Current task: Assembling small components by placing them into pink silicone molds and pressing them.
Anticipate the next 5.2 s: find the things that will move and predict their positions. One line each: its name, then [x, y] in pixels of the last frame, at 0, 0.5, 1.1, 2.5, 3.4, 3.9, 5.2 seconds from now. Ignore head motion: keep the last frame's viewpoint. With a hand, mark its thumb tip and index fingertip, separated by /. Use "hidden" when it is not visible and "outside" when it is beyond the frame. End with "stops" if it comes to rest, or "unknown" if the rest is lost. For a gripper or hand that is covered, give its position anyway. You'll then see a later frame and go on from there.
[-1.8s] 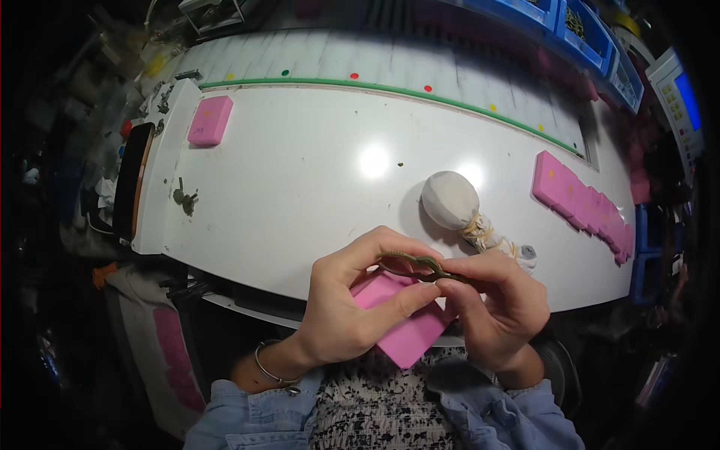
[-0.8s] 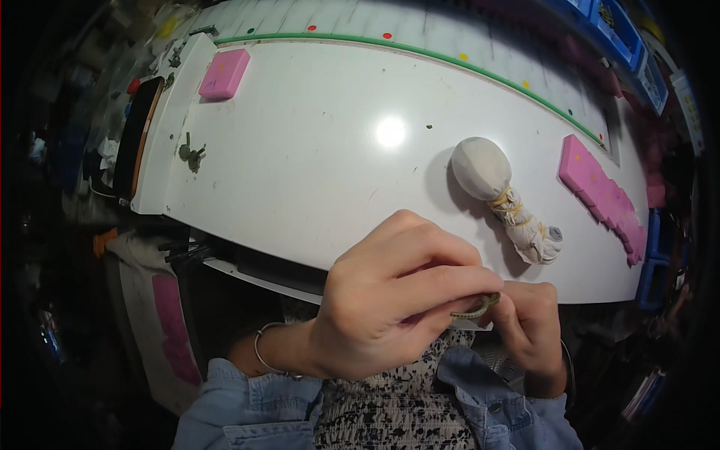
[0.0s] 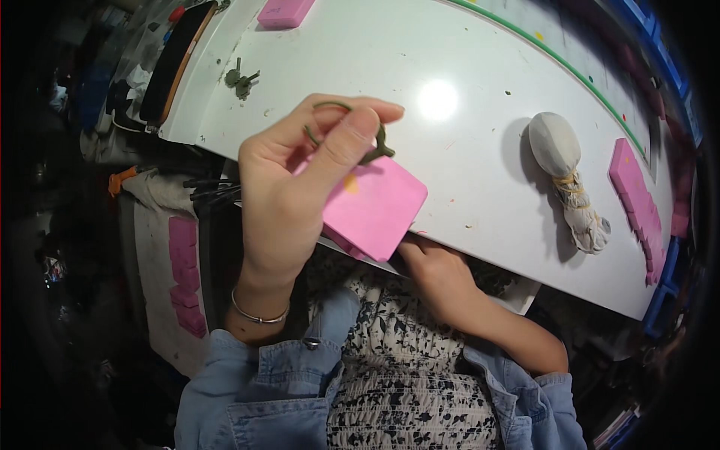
pink silicone mold with yellow cavity: [374, 208] [408, 292] hidden [426, 359] [424, 360] [426, 362] [425, 355]
green wax ring piece: [354, 130] [428, 247] [457, 312] [468, 310] [465, 309] [469, 313] [459, 311]
left hand: [359, 111]/[385, 111] [430, 257]/[441, 238] [453, 313]/[473, 289] [458, 315]/[481, 290] [443, 314]/[480, 289] [451, 312]/[483, 289] [428, 315]/[472, 292]
right hand: [415, 268]/[406, 247] [383, 301]/[370, 280] [478, 338]/[487, 329] [470, 325]/[482, 320] [465, 326]/[477, 319] [469, 327]/[492, 319] [461, 324]/[473, 318]

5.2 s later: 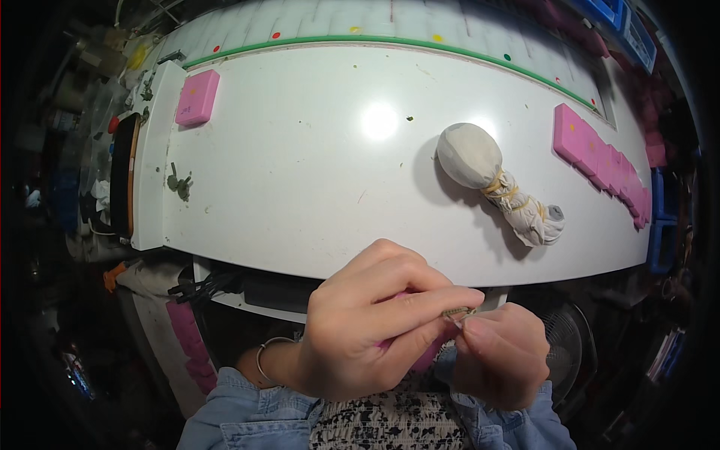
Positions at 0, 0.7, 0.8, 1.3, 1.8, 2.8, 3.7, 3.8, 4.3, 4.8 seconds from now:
pink silicone mold with yellow cavity: [423, 355] [388, 298] [385, 301] [384, 303] [388, 298] [383, 295] [404, 323] [396, 319] [408, 339] [414, 349]
green wax ring piece: [457, 312] [449, 302] [447, 300] [444, 296] [447, 291] [443, 287] [447, 285] [436, 286] [463, 297] [463, 295]
small metal blade: [456, 323] [453, 320] [450, 315] [445, 314] [451, 307] [450, 307] [461, 305] [454, 310] [474, 316] [471, 317]
left hand: [426, 315]/[469, 292] [412, 305]/[461, 280] [409, 306]/[456, 277] [406, 306]/[448, 273] [409, 301]/[450, 268] [408, 294]/[446, 265] [436, 282]/[454, 266] [425, 279]/[441, 261] [446, 318]/[458, 286] [444, 328]/[457, 294]
right hand: [459, 324]/[470, 318] [457, 325]/[468, 316] [457, 322]/[468, 313] [452, 321]/[459, 311] [453, 314]/[470, 306] [448, 324]/[460, 299] [461, 307]/[479, 295] [450, 309]/[467, 296] [489, 308]/[485, 292] [469, 331]/[486, 316]

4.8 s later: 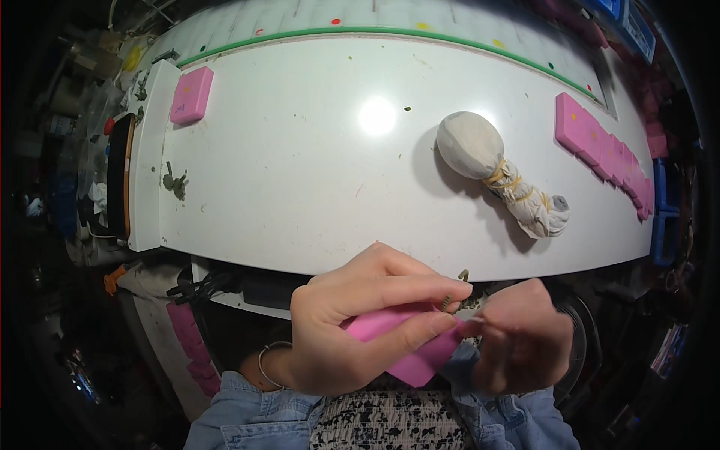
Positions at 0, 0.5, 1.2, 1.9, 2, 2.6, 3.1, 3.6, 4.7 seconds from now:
pink silicone mold with yellow cavity: [409, 346] [409, 350] [412, 351] [405, 344] [406, 344] [404, 346] [412, 348] [407, 358] [281, 288]
green wax ring piece: [458, 291] [461, 298] [465, 304] [459, 303] [460, 302] [458, 307] [457, 311] [451, 337] [296, 251]
left hand: [440, 325]/[452, 290] [442, 324]/[455, 293] [451, 325]/[460, 293] [433, 316]/[448, 293] [433, 315]/[449, 292] [430, 310]/[446, 296] [441, 314]/[452, 293] [435, 308]/[465, 280] [264, 225]/[283, 206]
right hand: [466, 328]/[481, 312] [443, 325]/[460, 305] [451, 326]/[470, 299] [451, 331]/[462, 312] [450, 324]/[459, 309] [447, 329]/[475, 305] [448, 320]/[472, 300] [446, 322]/[456, 302] [358, 315]/[358, 304]

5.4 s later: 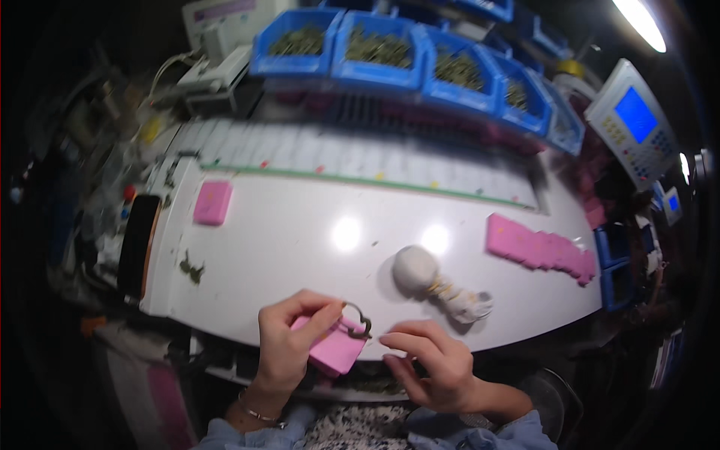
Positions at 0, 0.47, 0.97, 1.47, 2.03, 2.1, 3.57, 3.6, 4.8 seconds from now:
pink silicone mold with yellow cavity: [333, 345] [380, 330] [329, 322] [369, 334] [404, 350] [401, 352] [395, 306] [393, 307] [385, 276]
white cloth powder pouch: [431, 281] [431, 281] [431, 281] [431, 281] [431, 281] [431, 281] [404, 273] [402, 275] [427, 280]
left hand: [336, 307]/[340, 305] [371, 280]/[383, 288] [287, 268]/[323, 283] [321, 273]/[368, 291] [400, 318]/[431, 325] [402, 318]/[431, 328] [360, 242]/[406, 260] [358, 241]/[404, 257] [353, 230]/[398, 259]
right hand: [388, 355]/[385, 336] [542, 130]/[533, 121] [373, 409]/[370, 396] [385, 411]/[375, 408] [471, 290]/[462, 271] [473, 271]/[468, 239] [433, 299]/[412, 271] [429, 301]/[403, 276] [451, 318]/[437, 272]

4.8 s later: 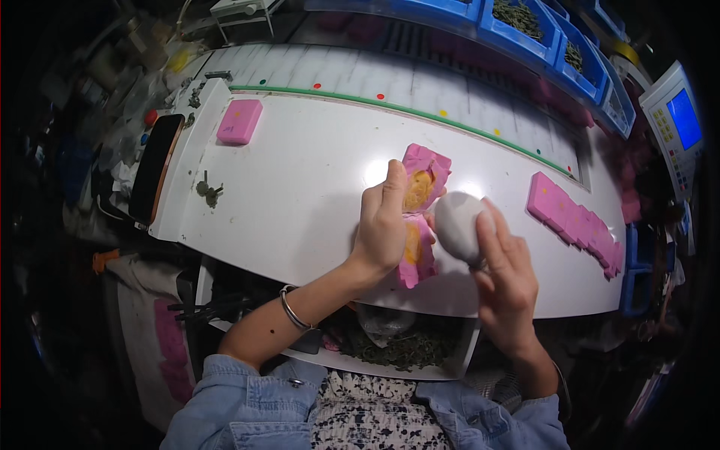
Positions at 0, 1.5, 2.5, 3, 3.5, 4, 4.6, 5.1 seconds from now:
pink silicone mold with yellow cavity: [419, 214] [365, 203] hidden hidden hidden hidden hidden hidden
white cloth powder pouch: [461, 227] [485, 236] stops
pink silicone mold with blue cavity: [238, 121] [238, 121] [238, 121] [238, 121] [238, 121] [238, 121] [376, 197] [426, 215]
left hand: [391, 157]/[435, 198] [347, 151]/[389, 205] [286, 120]/[282, 103] [261, 319]/[259, 294] [259, 306]/[259, 273] [271, 271]/[257, 258] [380, 193]/[382, 211] [406, 203]/[445, 221]
right hand: [480, 274]/[476, 216] [390, 199]/[417, 149] [380, 212]/[373, 200] [338, 345]/[330, 316] [330, 335]/[311, 306] [321, 346]/[309, 311] [384, 258]/[420, 172] [410, 274]/[428, 236]

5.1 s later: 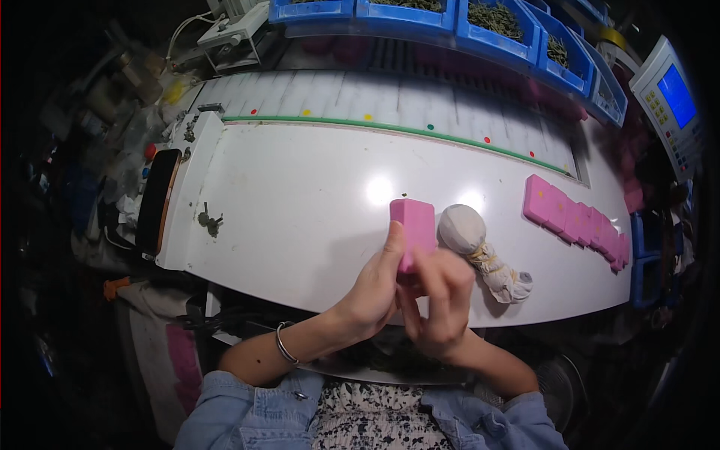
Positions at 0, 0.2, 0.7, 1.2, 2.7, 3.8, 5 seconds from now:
pink silicone mold with blue cavity: [413, 233] [420, 248] [418, 254] [410, 289] [400, 296] [402, 301] [406, 287]
green wax leaf piece: hidden hidden [422, 241] [422, 265] [450, 270] [465, 284] hidden
left hand: [393, 223]/[436, 236] [404, 232]/[439, 260] [385, 221]/[435, 244] [399, 233]/[441, 272] [427, 277]/[432, 266] [437, 288]/[436, 279] [383, 203]/[432, 246]
right hand: [404, 290]/[413, 254] [417, 284]/[436, 214] [399, 308]/[434, 282] [455, 249]/[447, 238] [457, 279]/[469, 257] [457, 291]/[457, 282] [470, 345]/[464, 338]

